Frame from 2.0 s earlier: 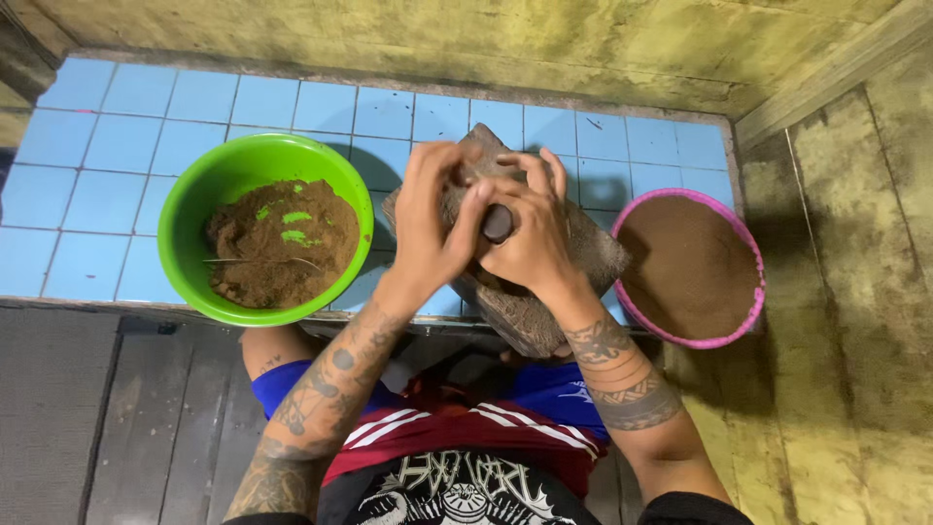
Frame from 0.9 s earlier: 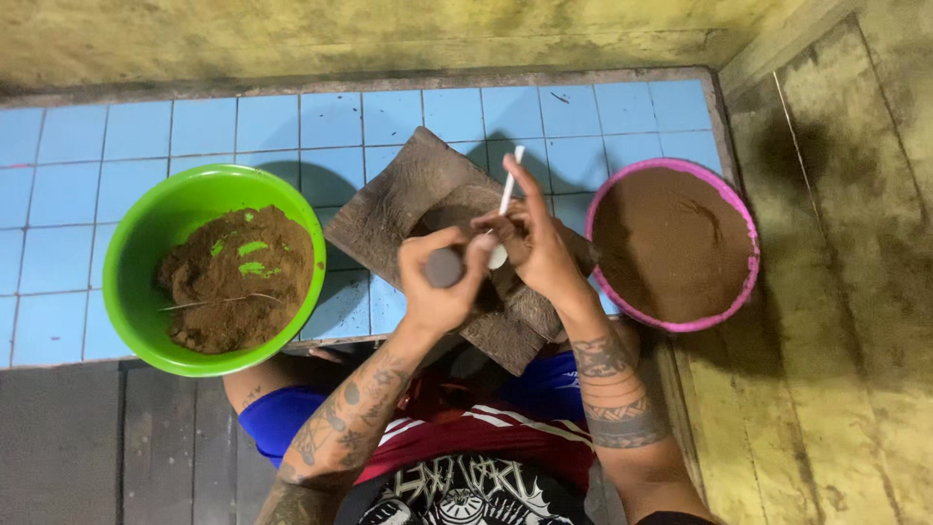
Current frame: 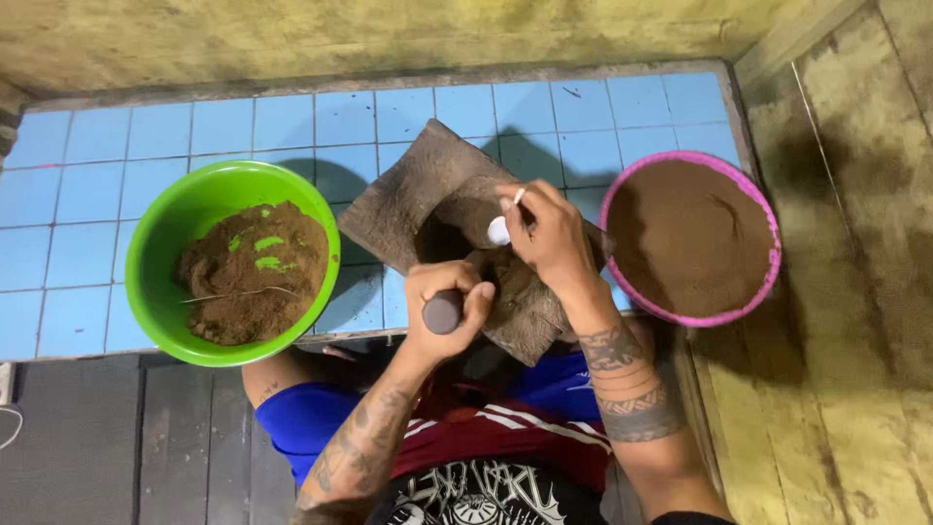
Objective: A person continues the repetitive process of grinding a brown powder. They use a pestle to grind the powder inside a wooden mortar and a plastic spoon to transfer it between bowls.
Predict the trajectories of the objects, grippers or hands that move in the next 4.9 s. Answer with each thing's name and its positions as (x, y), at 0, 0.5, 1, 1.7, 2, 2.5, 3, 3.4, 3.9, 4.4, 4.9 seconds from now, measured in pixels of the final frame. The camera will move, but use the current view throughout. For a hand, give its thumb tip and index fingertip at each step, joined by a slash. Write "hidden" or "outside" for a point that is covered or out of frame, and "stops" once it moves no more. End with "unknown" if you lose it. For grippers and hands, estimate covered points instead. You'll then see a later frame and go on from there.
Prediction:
dark wooden pestle: (456, 293) (451, 307) (435, 315) (449, 282) (448, 311) (469, 324) (449, 311) (455, 293) (428, 297) (441, 309) (433, 315)
small white plastic spoon: (507, 216) (494, 219) (506, 220) (483, 228) (493, 219) (488, 242) (480, 245) (503, 224) (467, 249) (489, 218) (481, 236)
left hand: (487, 282)/(469, 312) (472, 306)/(459, 334) (459, 328)/(427, 363) (465, 271)/(450, 308) (475, 314)/(449, 362) (514, 352)/(481, 395) (479, 310)/(460, 347) (481, 292)/(459, 322) (458, 292)/(439, 318) (465, 311)/(447, 350) (445, 370)/(414, 395)
right hand: (508, 200)/(493, 190) (496, 212)/(489, 214) (515, 217)/(502, 220) (490, 238)/(476, 229) (492, 214)/(483, 224) (480, 239)/(482, 244) (487, 249)/(473, 253) (497, 217)/(499, 225) (480, 251)/(460, 246) (488, 209)/(486, 214) (494, 234)/(474, 237)

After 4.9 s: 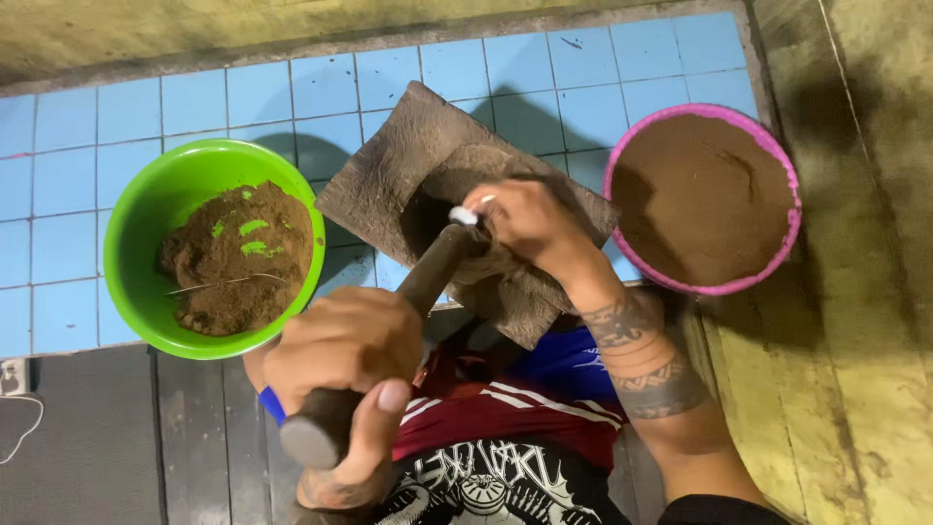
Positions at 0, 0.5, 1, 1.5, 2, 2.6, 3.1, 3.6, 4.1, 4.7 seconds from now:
dark wooden pestle: (399, 318) (388, 321) (410, 315) (419, 296) (435, 279) (448, 297) (440, 285) (438, 273) (434, 276) (430, 268)
small white plastic spoon: (472, 210) (479, 218) (464, 230) (475, 212) (481, 192) (471, 206) (480, 186) (483, 195) stops
left hand: (411, 387)/(383, 408) (414, 373)/(399, 409) (445, 338)/(424, 378) (449, 303)/(437, 334) (461, 280)/(447, 309) (484, 291)/(467, 321) (472, 280)/(454, 318) (468, 277)/(448, 307) (461, 282)/(444, 314) (464, 272)/(437, 302)
right hand: (487, 207)/(465, 211) (476, 223)/(473, 230) (462, 225)/(455, 230) (495, 224)/(467, 225) (500, 202)/(471, 201) (472, 206)/(468, 209) (486, 190)/(479, 194) (483, 197)/(481, 203) (480, 196)/(473, 201) (482, 194)/(474, 201)

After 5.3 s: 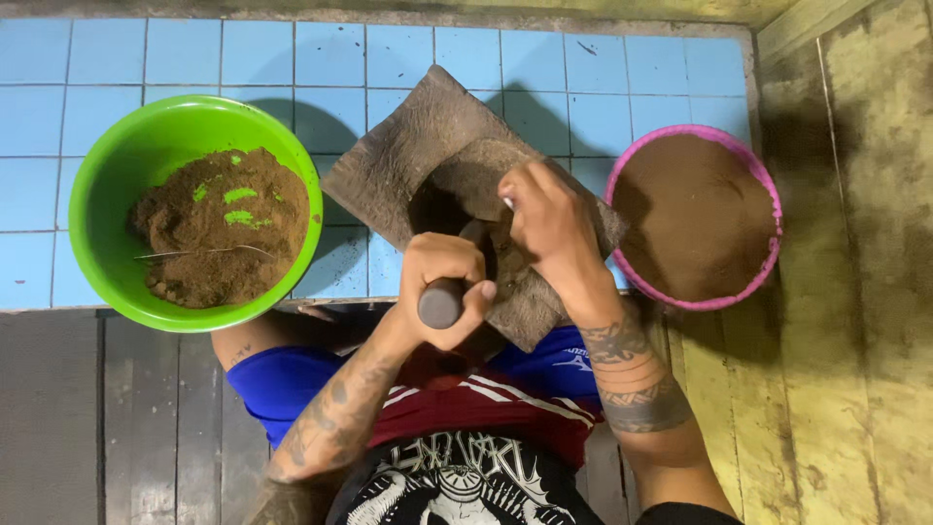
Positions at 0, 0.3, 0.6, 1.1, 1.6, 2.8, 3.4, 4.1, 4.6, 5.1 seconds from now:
dark wooden pestle: (456, 270) (449, 294) (443, 269) (438, 260) (447, 259) (465, 279) (466, 265) (442, 266) (469, 272) (460, 263)
small white plastic spoon: (507, 203) (489, 216) (486, 196) (490, 201) (488, 197) (475, 215) (506, 199) (477, 214) (497, 189) (489, 192)
left hand: (492, 283)/(461, 305) (493, 338)/(460, 366) (472, 267)/(457, 294) (461, 255)/(443, 290) (477, 258)/(456, 285) (502, 288)/(475, 313) (502, 268)/(476, 293) (464, 273)/(455, 305) (502, 296)/(478, 320) (487, 278)/(462, 305)
right hand: (509, 196)/(506, 193) (484, 211)/(478, 217) (496, 204)/(482, 203) (490, 198)/(484, 204) (487, 197)/(484, 206) (476, 224)/(463, 223) (505, 193)/(496, 203) (496, 237)/(470, 225) (509, 193)/(492, 199) (499, 197)/(487, 201)

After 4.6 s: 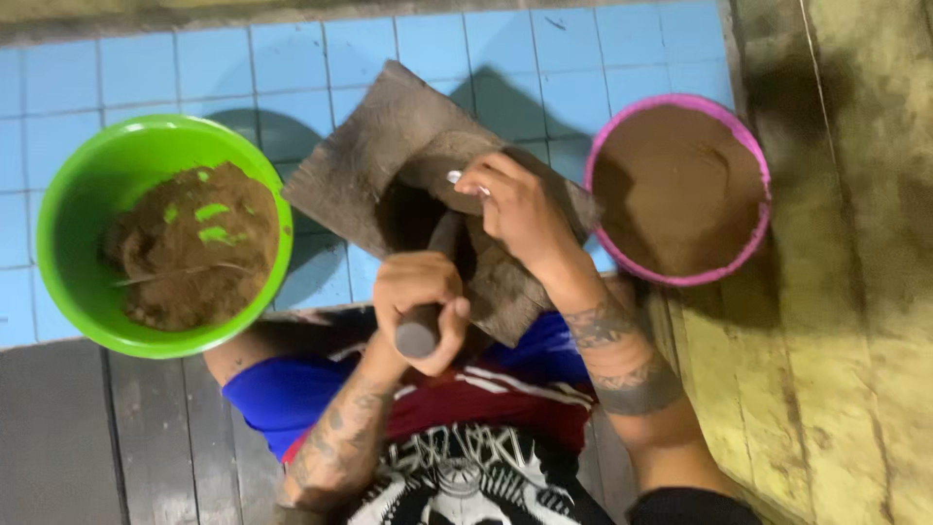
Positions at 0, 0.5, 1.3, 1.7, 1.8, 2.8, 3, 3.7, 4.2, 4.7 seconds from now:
dark wooden pestle: (433, 277) (422, 269) (430, 292) (427, 278) (430, 278) (390, 273) (406, 274) (426, 295) (435, 277) (407, 268)
small white plastic spoon: (466, 182) (458, 187) (465, 197) (466, 187) (458, 197) (468, 180) (460, 182) (448, 210) (458, 195) (458, 184)
left hand: (468, 300)/(449, 324) (450, 282)/(429, 312) (477, 295)/(453, 328) (464, 289)/(439, 314) (468, 295)/(445, 321) (398, 294)/(391, 315) (421, 285)/(412, 311) (473, 318)/(454, 340) (475, 299)/(453, 317) (435, 287)/(420, 308)
right hand: (480, 185)/(462, 194) (470, 190)/(457, 196) (459, 208)/(469, 215) (466, 186)/(458, 190) (462, 200)/(447, 211) (478, 186)/(463, 193) (465, 184)/(458, 196) (477, 218)/(442, 225) (475, 201)/(455, 206) (482, 193)/(450, 197)

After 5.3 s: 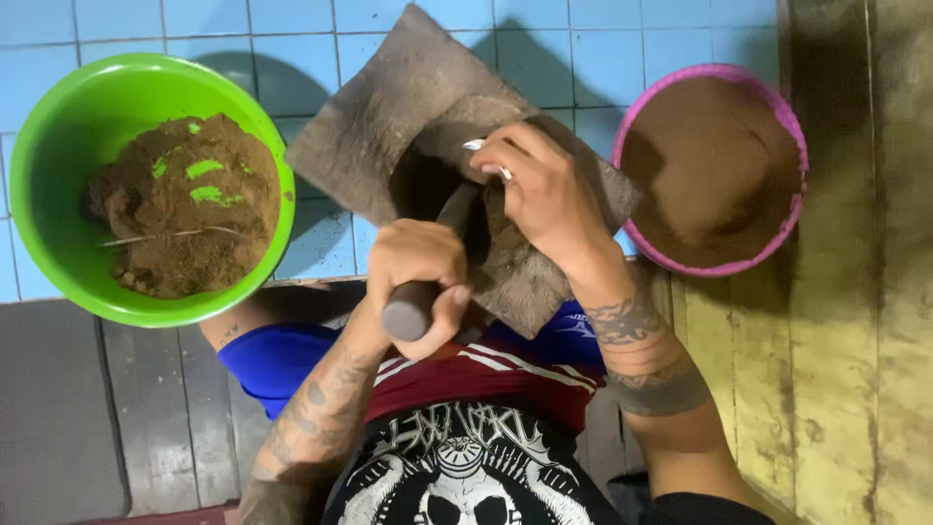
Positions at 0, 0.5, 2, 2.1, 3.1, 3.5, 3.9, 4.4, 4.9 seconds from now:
dark wooden pestle: (437, 254) (433, 300) (487, 276) (479, 317) (460, 289) (430, 319) (437, 343) (464, 318) (466, 272)
small white plastic spoon: (487, 156) (488, 157) (474, 190) (478, 205) (486, 168) (489, 156) (476, 195) (466, 189) (491, 154)
left hand: (473, 287)/(447, 312) (461, 331)/(445, 371) (527, 306)/(489, 331) (523, 367)/(464, 400) (501, 313)/(473, 337) (457, 364)/(427, 379) (470, 432)/(426, 445) (518, 368)/(465, 387) (505, 298)/(479, 325)
right hand: (490, 158)/(475, 168) (494, 162)/(478, 168) (466, 203)/(457, 204) (481, 202)/(460, 214) (495, 175)/(466, 179) (496, 158)/(482, 157) (479, 191)/(497, 226) (482, 225)/(454, 199) (497, 172)/(484, 169)

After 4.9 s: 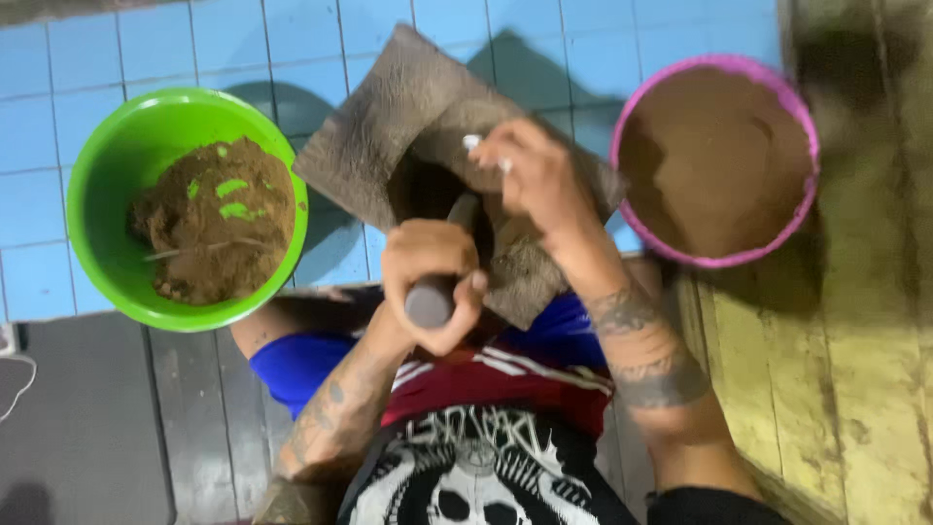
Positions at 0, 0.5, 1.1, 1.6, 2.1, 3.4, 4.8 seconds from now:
dark wooden pestle: (448, 254) (448, 251) (453, 263) (434, 266) (463, 308) (432, 276) (420, 263)
small white plastic spoon: (485, 152) (470, 147) (460, 149) (461, 152) (461, 162) (459, 148) (461, 143)
left hand: (484, 277)/(463, 304) (482, 290)/(460, 307) (490, 293)/(462, 310) (476, 300)/(450, 318) (512, 382)/(452, 404) (467, 290)/(449, 314) (451, 262)/(436, 292)
right hand: (492, 169)/(479, 166) (476, 145)/(462, 145) (439, 138)/(455, 158) (451, 142)/(455, 153) (471, 146)/(461, 170) (455, 143)/(454, 150) (460, 130)/(455, 124)

